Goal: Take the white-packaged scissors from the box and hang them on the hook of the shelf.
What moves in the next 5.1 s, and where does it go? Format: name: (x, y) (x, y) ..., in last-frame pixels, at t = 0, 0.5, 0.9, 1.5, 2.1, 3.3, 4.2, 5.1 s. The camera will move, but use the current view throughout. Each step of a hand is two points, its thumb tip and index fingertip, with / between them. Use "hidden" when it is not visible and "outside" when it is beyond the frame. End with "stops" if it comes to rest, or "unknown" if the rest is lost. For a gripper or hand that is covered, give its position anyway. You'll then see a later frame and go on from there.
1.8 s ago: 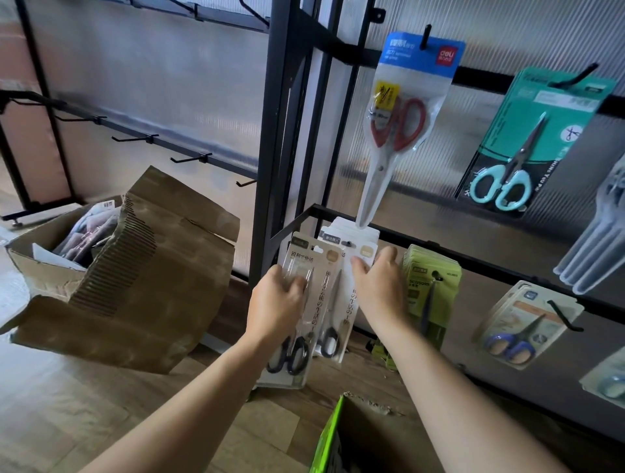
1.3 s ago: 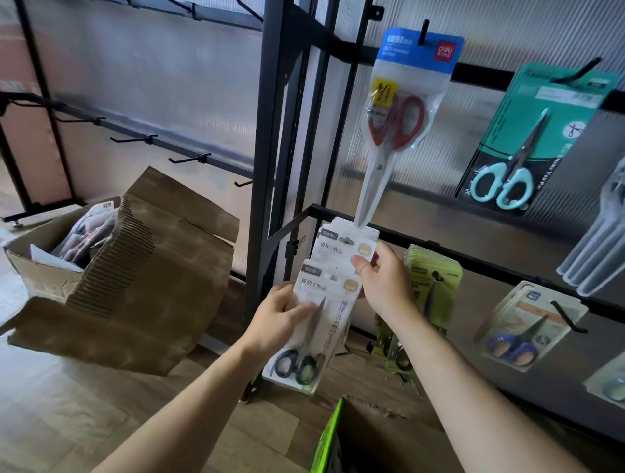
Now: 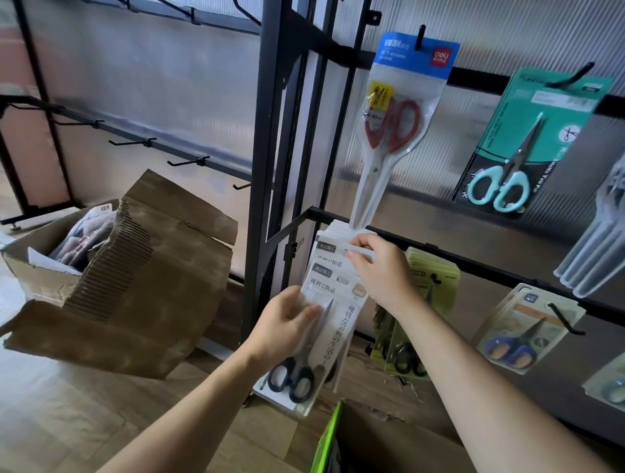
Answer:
white-packaged black scissors: (311, 337) (313, 328) (311, 333) (313, 326) (314, 321) (326, 309) (327, 302) (333, 301)
left hand: (319, 304)/(308, 315) (322, 297)/(312, 307) (321, 302)/(308, 312) (320, 292)/(305, 302) (319, 286)/(305, 296) (329, 266)/(312, 259) (325, 263)/(312, 264) (347, 285)/(321, 245)
right hand: (350, 249)/(349, 246) (351, 239)/(347, 243) (348, 256)/(348, 246) (348, 245)/(346, 236) (350, 237)/(347, 233) (351, 253)/(360, 237) (354, 246)/(363, 250) (348, 268)/(355, 245)

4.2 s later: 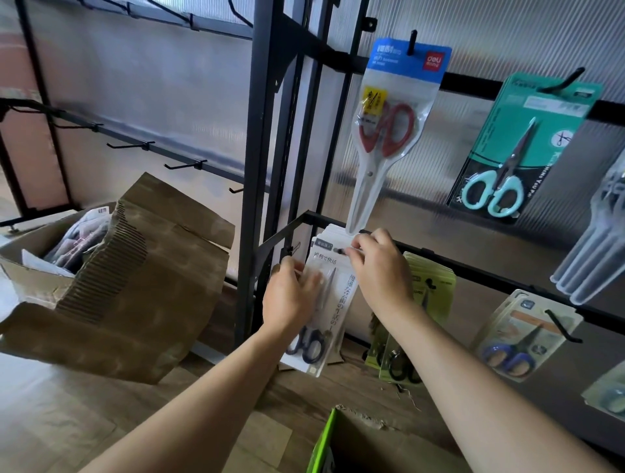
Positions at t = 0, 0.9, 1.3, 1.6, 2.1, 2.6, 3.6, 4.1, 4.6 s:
white-packaged black scissors: (321, 306) (328, 305) (327, 306) (329, 306) (332, 306) (316, 292) stops
left hand: (320, 267)/(307, 268) (342, 289)/(316, 249) (340, 277)/(331, 242) (341, 283)/(330, 242) (333, 299)/(321, 255) (386, 456)/(391, 403) outside outside outside
right hand: (348, 250)/(358, 254) (343, 272)/(350, 249) (345, 283)/(351, 254) (342, 284)/(353, 248) (341, 291)/(355, 254) (418, 442)/(421, 393) outside outside outside

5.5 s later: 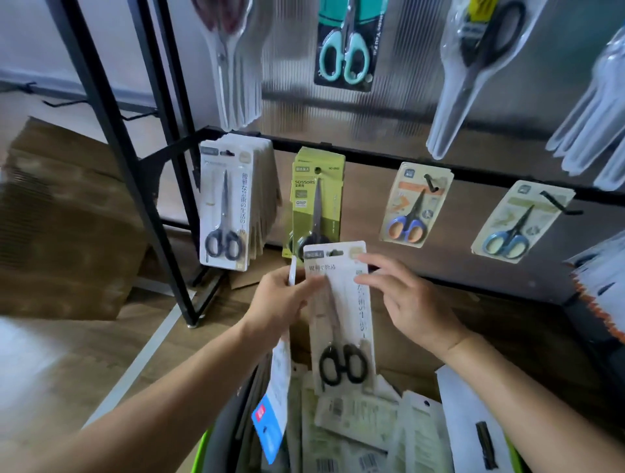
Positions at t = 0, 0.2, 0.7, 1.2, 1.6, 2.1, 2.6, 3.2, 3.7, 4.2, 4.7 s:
white-packaged black scissors: (340, 317) (314, 307) (245, 245) (220, 215) (222, 212) (224, 208) (224, 213) (229, 202) (273, 261) (326, 406) (334, 412)
blue-topped pack of black scissors: (278, 375) (257, 366) (197, 308) (168, 262) (178, 257) (141, 235) (139, 236) (178, 234) (193, 277) (251, 319) (349, 272)
left hand: (326, 276)/(321, 287) (300, 260)/(298, 274) (234, 206)/(231, 221) (202, 164)/(193, 170) (207, 161)/(199, 164) (230, 175)/(213, 147) (230, 177)/(212, 147) (230, 169)/(203, 149) (240, 199)/(239, 212) (262, 237)/(264, 239) (306, 190)/(307, 206)
right hand: (383, 279)/(359, 275) (333, 245)/(333, 219) (252, 180)/(252, 175) (234, 152)/(237, 146) (239, 148)/(246, 143) (236, 149)/(246, 143) (234, 156)/(244, 144) (239, 159)/(247, 145) (273, 203)/(275, 197) (301, 351)/(298, 345) (364, 271)/(362, 246)

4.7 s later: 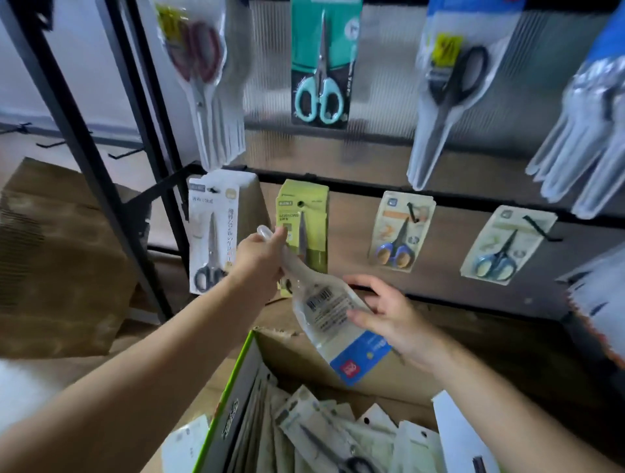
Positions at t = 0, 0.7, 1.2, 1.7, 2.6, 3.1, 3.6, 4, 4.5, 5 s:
white-packaged black scissors: (186, 449) (186, 449) (186, 449) (186, 449) (186, 449) (186, 449) (186, 449) outside (100, 432) (222, 373)
blue-topped pack of black scissors: (327, 312) (377, 241) (391, 174) (459, 106) (447, 101) (444, 89) stops
left hand: (286, 227)/(288, 242) (394, 179)/(393, 186) (426, 68)/(420, 72) outside (469, 9)/outside (338, 220)/(327, 188) (181, 372)/(180, 355) outside/(172, 424) (160, 442)/(163, 372) (260, 366)/(255, 348)
right hand: (343, 309)/(341, 283) (444, 201)/(413, 217) (458, 99)/(438, 111) outside (504, 14)/outside (337, 246)/(344, 224) (204, 363)/(206, 337) (180, 383)/(190, 364) (185, 380)/(189, 367) (307, 341)/(284, 340)

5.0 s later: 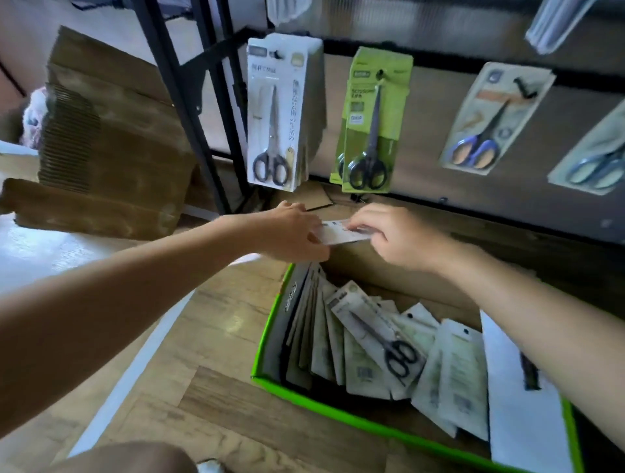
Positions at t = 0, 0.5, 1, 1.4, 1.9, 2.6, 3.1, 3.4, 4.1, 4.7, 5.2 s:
white-packaged black scissors: (308, 237) (349, 314) (343, 312) (345, 293) (390, 313) (514, 200) (594, 175) outside hidden hidden hidden
white-packaged black scissors: (376, 334) (376, 334) (386, 345) (438, 284) (426, 310) (486, 230) (523, 202) outside hidden hidden hidden
left hand: (328, 247)/(318, 234) (363, 293)/(370, 304) (347, 288)/(347, 292) (352, 266)/(350, 269) (431, 257)/(423, 281) (443, 127)/(478, 165) (526, 162)/(531, 138) outside unknown
right hand: (375, 229)/(348, 228) (389, 265)/(389, 272) (385, 350)/(396, 325) (461, 277)/(461, 277) (459, 281)/(427, 267) (505, 236)/(510, 237) (545, 167)/(585, 115) outside unknown

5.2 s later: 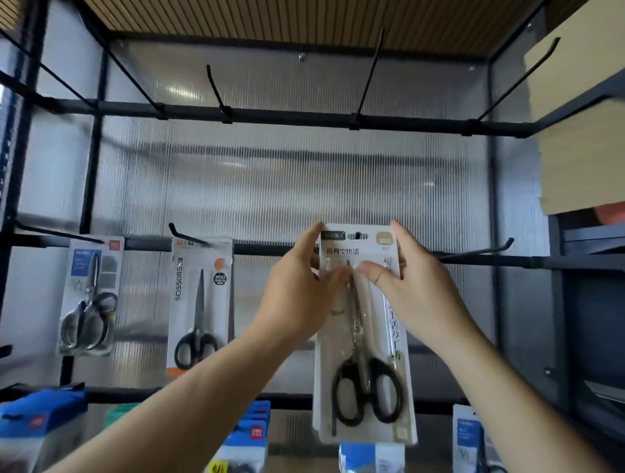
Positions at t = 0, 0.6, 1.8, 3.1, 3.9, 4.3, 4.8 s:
white-packaged black scissors: (360, 334) (369, 328) (341, 320) (341, 332) (356, 311) (320, 327) hidden
white-packaged black scissors: (364, 334) (371, 330) (392, 352) (394, 356) (385, 335) (365, 318) (359, 327)
left hand: (347, 262)/(322, 211) (350, 251)/(330, 207) (321, 245)/(341, 212) (345, 231)/(350, 234) (344, 265)/(328, 240) (342, 232)/(344, 229) (333, 245)/(334, 232)
right hand: (356, 263)/(389, 215) (362, 250)/(393, 211) (388, 293)/(380, 247) (379, 278)/(373, 236) (376, 290)/(367, 250) (369, 256)/(375, 211) (363, 261)/(366, 228)

